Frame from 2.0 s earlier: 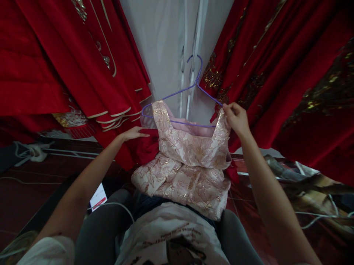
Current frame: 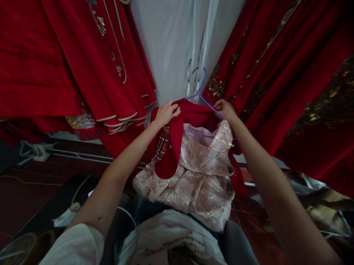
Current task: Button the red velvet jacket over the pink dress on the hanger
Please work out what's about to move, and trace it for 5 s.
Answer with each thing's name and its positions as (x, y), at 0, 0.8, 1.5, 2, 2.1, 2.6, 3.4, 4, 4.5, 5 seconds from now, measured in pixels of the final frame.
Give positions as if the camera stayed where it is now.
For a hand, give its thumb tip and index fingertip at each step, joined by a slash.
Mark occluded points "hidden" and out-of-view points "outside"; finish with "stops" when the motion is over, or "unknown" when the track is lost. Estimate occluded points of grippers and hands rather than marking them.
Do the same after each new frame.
red velvet jacket: (180, 124) (191, 119) (190, 122) (194, 136) (193, 136) (193, 137) (194, 138) (196, 138) (195, 137) (198, 139)
left hand: (179, 109)/(177, 112) (181, 111)/(179, 114) (178, 113)/(175, 116) (192, 132)/(191, 126) (190, 133)/(189, 127) (190, 134)/(192, 131) (197, 134)/(195, 134) (195, 133)/(194, 135) (197, 134)/(198, 131) (199, 138)/(197, 133)
right hand: (215, 113)/(217, 107) (240, 126)/(240, 123) (194, 125)/(198, 121) (197, 134)/(198, 127) (196, 135)/(198, 127) (196, 136)/(197, 127) (199, 133)/(199, 125) (197, 132)/(197, 124) (196, 141)/(200, 124) (216, 142)/(219, 139)

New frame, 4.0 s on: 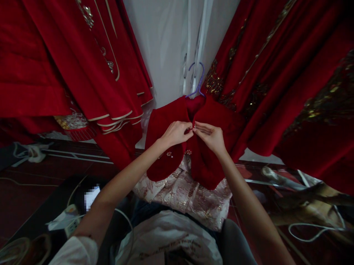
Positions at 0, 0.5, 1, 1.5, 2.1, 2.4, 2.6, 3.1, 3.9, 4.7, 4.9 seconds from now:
left hand: (192, 132)/(191, 134) (194, 133)/(195, 130) (196, 137)/(194, 132) (171, 142)/(169, 139) (172, 138)/(170, 135) (171, 139)/(169, 135) (171, 138)/(170, 135) (171, 155)/(170, 151) (169, 156)/(170, 155) stops
right hand: (194, 131)/(194, 123) (192, 141)/(197, 123) (213, 141)/(216, 138) (187, 157)/(184, 151) (177, 137)/(177, 134) (174, 135)/(173, 133) (174, 135)/(172, 133) (185, 147)/(182, 145) (185, 164)/(187, 158) (177, 157)/(176, 153) (177, 156)/(177, 153)

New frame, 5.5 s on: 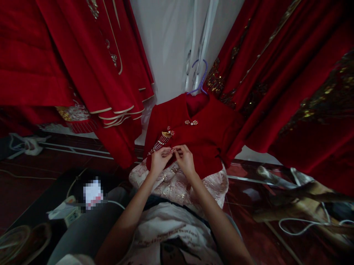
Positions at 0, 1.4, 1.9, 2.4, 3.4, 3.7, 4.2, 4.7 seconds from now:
red velvet jacket: (190, 135) (189, 135) (190, 135) (191, 136) (194, 137) (194, 136) (195, 117) (198, 109)
left hand: (173, 153)/(172, 150) (175, 153)/(173, 153) (170, 134)/(171, 130) (174, 133)/(176, 134) (195, 124)/(193, 122) (194, 123)/(195, 123) (167, 113)/(173, 98) unknown
right hand: (177, 151)/(173, 149) (179, 154)/(178, 151) (178, 158)/(181, 157) (181, 159)/(184, 158) (205, 171)/(205, 168) (205, 156)/(202, 152) (190, 125)/(208, 117) (237, 109)/(238, 114)

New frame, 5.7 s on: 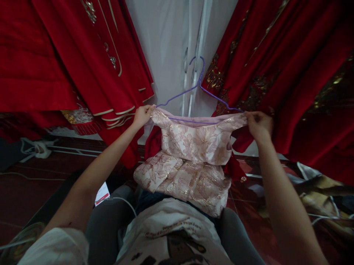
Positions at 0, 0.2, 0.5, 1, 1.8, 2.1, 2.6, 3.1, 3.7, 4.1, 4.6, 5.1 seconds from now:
pink brocade dress: (188, 163) (188, 166) (187, 177) (190, 174) (189, 175) (189, 170) (186, 165) (186, 165) (187, 164) (187, 162) (188, 163) (191, 165)
red velvet jacket: (154, 144) (154, 144) (154, 144) (154, 144) (154, 144) (154, 144) (154, 144) (154, 144) (154, 144) (152, 145) (158, 139) (168, 128)
left hand: (154, 106)/(155, 112) (153, 118)/(152, 123) (176, 139)/(176, 142) (186, 131)/(184, 132) (181, 131)/(179, 132) (193, 130)/(192, 131) (148, 110)/(151, 111) (147, 110)/(150, 111) (156, 111)/(156, 116) (165, 128)/(162, 126) unknown
right hand: (248, 115)/(245, 114) (241, 129)/(239, 130) (221, 140)/(219, 142) (238, 134)/(237, 134) (241, 124)/(240, 123) (228, 102)/(228, 103) (229, 101)/(228, 101) (228, 101)/(228, 101) (221, 104)/(222, 106) (222, 103)/(223, 106) (222, 102)/(223, 105) (226, 102)/(226, 106)

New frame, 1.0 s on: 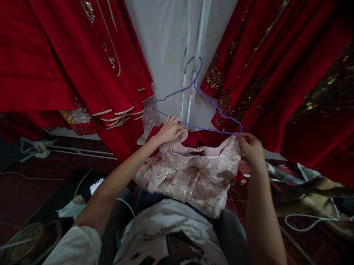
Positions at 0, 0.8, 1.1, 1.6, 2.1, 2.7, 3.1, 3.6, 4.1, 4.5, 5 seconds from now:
pink brocade dress: (189, 175) (188, 176) (187, 171) (184, 166) (184, 166) (185, 165) (186, 163) (187, 164) (190, 167) stops
red velvet jacket: (199, 139) (199, 139) (199, 139) (199, 139) (199, 139) (199, 139) (151, 144) (158, 138) (166, 129) (167, 124) (172, 121)
left hand: (185, 132)/(183, 133) (180, 132)/(178, 133) (192, 130)/(191, 132) (147, 110)/(150, 111) (147, 110)/(149, 111) (155, 111)/(155, 117) (164, 128)/(162, 126) unknown
right hand: (237, 135)/(236, 135) (241, 125)/(240, 124) (228, 102)/(227, 103) (228, 102)/(228, 101) (227, 101)/(228, 102) (220, 104)/(221, 106) (221, 104)/(222, 106) (221, 103)/(223, 105) (225, 102)/(225, 106) (201, 100)/(205, 107) (198, 103)/(203, 102)

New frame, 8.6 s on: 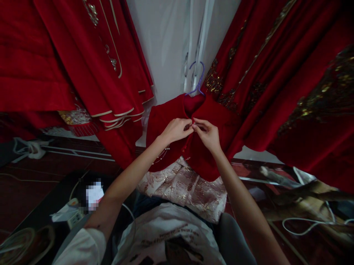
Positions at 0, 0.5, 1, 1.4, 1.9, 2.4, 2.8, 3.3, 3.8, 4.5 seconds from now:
left hand: (193, 128)/(190, 130) (191, 127)/(194, 129) (184, 134)/(189, 133) (170, 139)/(166, 134) (171, 138)/(170, 133) (171, 137)/(171, 134) (167, 155)/(170, 148) (167, 153)/(169, 147) stops
right hand: (194, 126)/(194, 120) (192, 135)/(193, 118) (210, 146)/(211, 136) (180, 146)/(179, 139) (173, 137)/(171, 132) (176, 133)/(173, 131) (188, 151)/(185, 150) (186, 155)/(185, 151) (181, 159)/(179, 153) (173, 149)/(173, 148)

